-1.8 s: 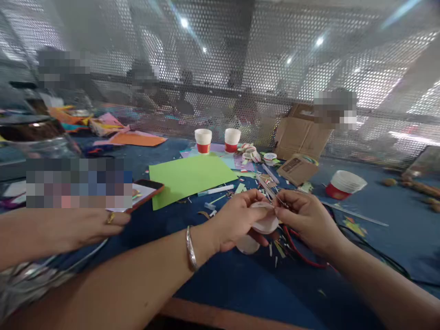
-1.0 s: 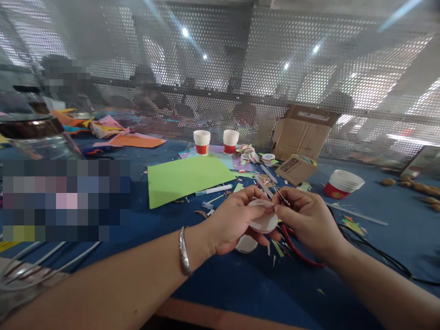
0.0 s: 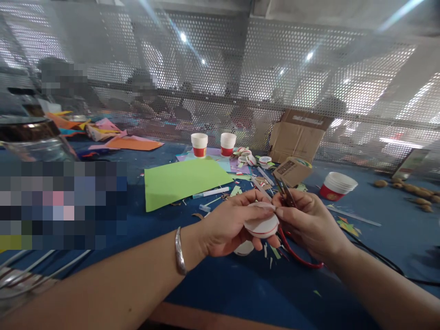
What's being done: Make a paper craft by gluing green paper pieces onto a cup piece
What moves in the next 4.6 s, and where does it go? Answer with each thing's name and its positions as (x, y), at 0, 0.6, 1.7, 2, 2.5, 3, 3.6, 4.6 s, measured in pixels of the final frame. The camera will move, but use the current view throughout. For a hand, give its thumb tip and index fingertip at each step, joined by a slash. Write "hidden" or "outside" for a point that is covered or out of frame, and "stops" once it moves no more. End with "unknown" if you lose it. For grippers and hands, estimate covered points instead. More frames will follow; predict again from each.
white paper cup base with red rim: (262, 221) (256, 207) (257, 202) (249, 193) (250, 196) (251, 198) (251, 200) (245, 189)
small metal thread snips: (285, 192) (297, 188) (281, 195) (273, 191) (271, 199) (270, 199) (270, 201) (271, 194)
left hand: (277, 207)/(271, 210) (266, 191)/(262, 197) (282, 218)/(265, 193) (275, 217)/(260, 188) (271, 224)/(261, 193) (272, 226)/(261, 194) (271, 229)/(263, 195) (252, 194)/(253, 191)
right hand: (272, 208)/(276, 213) (279, 200)/(284, 208) (266, 199)/(268, 203) (271, 194)/(272, 204) (266, 204)/(273, 219) (266, 204)/(274, 220) (265, 208)/(276, 224) (266, 198)/(275, 209)

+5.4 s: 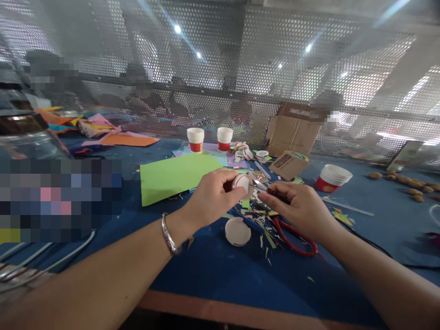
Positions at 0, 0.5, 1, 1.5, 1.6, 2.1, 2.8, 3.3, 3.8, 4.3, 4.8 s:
left hand: (242, 189)/(239, 196) (243, 187)/(234, 197) (242, 187)/(235, 199) (240, 188)/(242, 189) (239, 188)/(241, 185) (242, 185)/(239, 183) (241, 191)/(242, 186) (243, 193)/(245, 189) stops

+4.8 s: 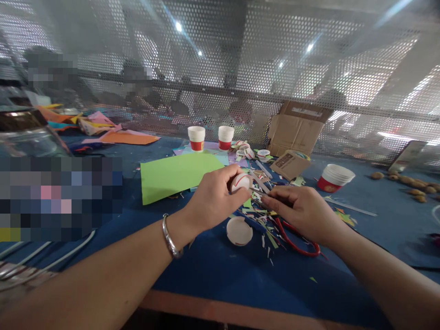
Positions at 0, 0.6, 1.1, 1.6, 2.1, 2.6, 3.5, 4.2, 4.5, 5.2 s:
white paper cup base with red rim: (241, 184) (244, 195) (246, 187) (246, 182) (247, 182) (248, 183) (249, 184) (250, 187) (257, 207) (256, 210)
small metal thread snips: (262, 192) (263, 193) (273, 188) (268, 195) (267, 196) (263, 198) (263, 197) (272, 187) stops
left hand: (246, 190)/(245, 190) (259, 178)/(252, 192) (254, 188)/(256, 182) (256, 196)/(254, 173) (258, 196)/(254, 173) (258, 198)/(256, 175) (258, 199)/(255, 176) (257, 190)/(255, 181) (271, 198)/(267, 209) (261, 199)/(259, 208)
right hand: (262, 198)/(281, 213) (265, 198)/(277, 210) (269, 192)/(280, 204) (264, 198)/(274, 214) (264, 198)/(275, 214) (263, 200)/(269, 215) (263, 200)/(273, 217) (264, 196)/(275, 200) (266, 198)/(270, 202) (263, 199)/(266, 202)

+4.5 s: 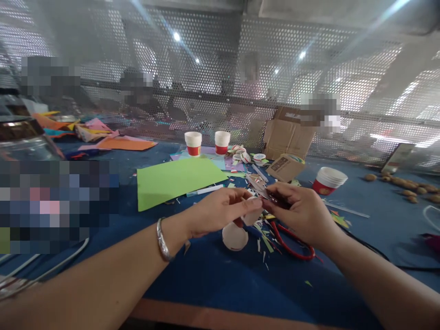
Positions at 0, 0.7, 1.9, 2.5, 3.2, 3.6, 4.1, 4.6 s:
white paper cup base with red rim: (252, 211) (250, 214) (246, 209) (241, 202) (240, 194) (243, 197) (244, 201) (243, 202)
small metal thread snips: (269, 194) (267, 193) (263, 192) (261, 187) (255, 188) (256, 190) (257, 192) (259, 193)
left hand: (264, 202)/(262, 213) (255, 203)/(254, 212) (257, 204)/(252, 208) (255, 198)/(247, 199) (252, 188)/(238, 193) (255, 190)/(238, 195) (257, 193)/(238, 197) (258, 193)/(238, 197)
right hand: (260, 202)/(265, 206) (258, 203)/(261, 206) (253, 205)/(259, 210) (257, 192)/(263, 206) (257, 193)/(259, 207) (257, 195)/(261, 208) stops

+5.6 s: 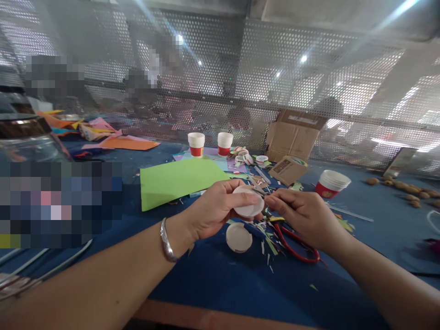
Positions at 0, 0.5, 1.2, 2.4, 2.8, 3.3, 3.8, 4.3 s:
white paper cup base with red rim: (248, 203) (245, 199) (252, 215) (249, 219) (235, 201) (231, 202) (232, 195) (232, 197)
small metal thread snips: (264, 194) (264, 194) (269, 198) (258, 210) (269, 198) (267, 195) (268, 196) (271, 193)
left hand: (269, 197)/(253, 198) (261, 196)/(253, 197) (266, 214)/(260, 214) (258, 223)/(262, 225) (242, 188)/(238, 198) (239, 197)/(235, 197) (236, 194)/(239, 189) (236, 189)/(237, 191)
right hand: (265, 198)/(269, 214) (265, 199)/(274, 214) (259, 204)/(260, 211) (267, 221)/(268, 223) (269, 203)/(274, 207) (267, 199)/(271, 207) (262, 200)/(273, 209) (267, 197)/(274, 201)

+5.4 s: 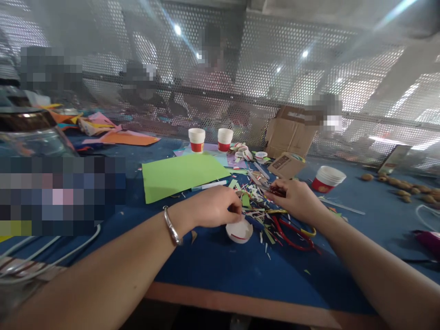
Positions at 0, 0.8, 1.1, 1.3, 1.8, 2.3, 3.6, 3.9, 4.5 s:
white paper cup base with red rim: (239, 227) (247, 205) (252, 204) (254, 212) (249, 214) (257, 203) (268, 169) stops
white paper cup base: (239, 234) (254, 214) (254, 213) (254, 216) (248, 219) (257, 207) (268, 172) stops
small metal thread snips: (271, 189) (262, 188) (264, 188) (264, 190) (260, 194) (259, 185) (291, 180) (281, 232) hidden
left hand: (243, 219)/(238, 223) (244, 193)/(243, 197) (250, 195)/(247, 197) (248, 202)/(248, 204) (242, 202)/(243, 203) (260, 188)/(251, 190) (243, 179)/(242, 178) (243, 178)/(241, 177) (238, 176)/(236, 176)
right hand: (266, 193)/(273, 198) (250, 200)/(255, 201) (256, 195)/(261, 199) (256, 196)/(261, 201) (251, 200)/(255, 203) (254, 194)/(259, 203) (289, 182)/(293, 186) (285, 241)/(289, 241) (266, 158)/(268, 154)

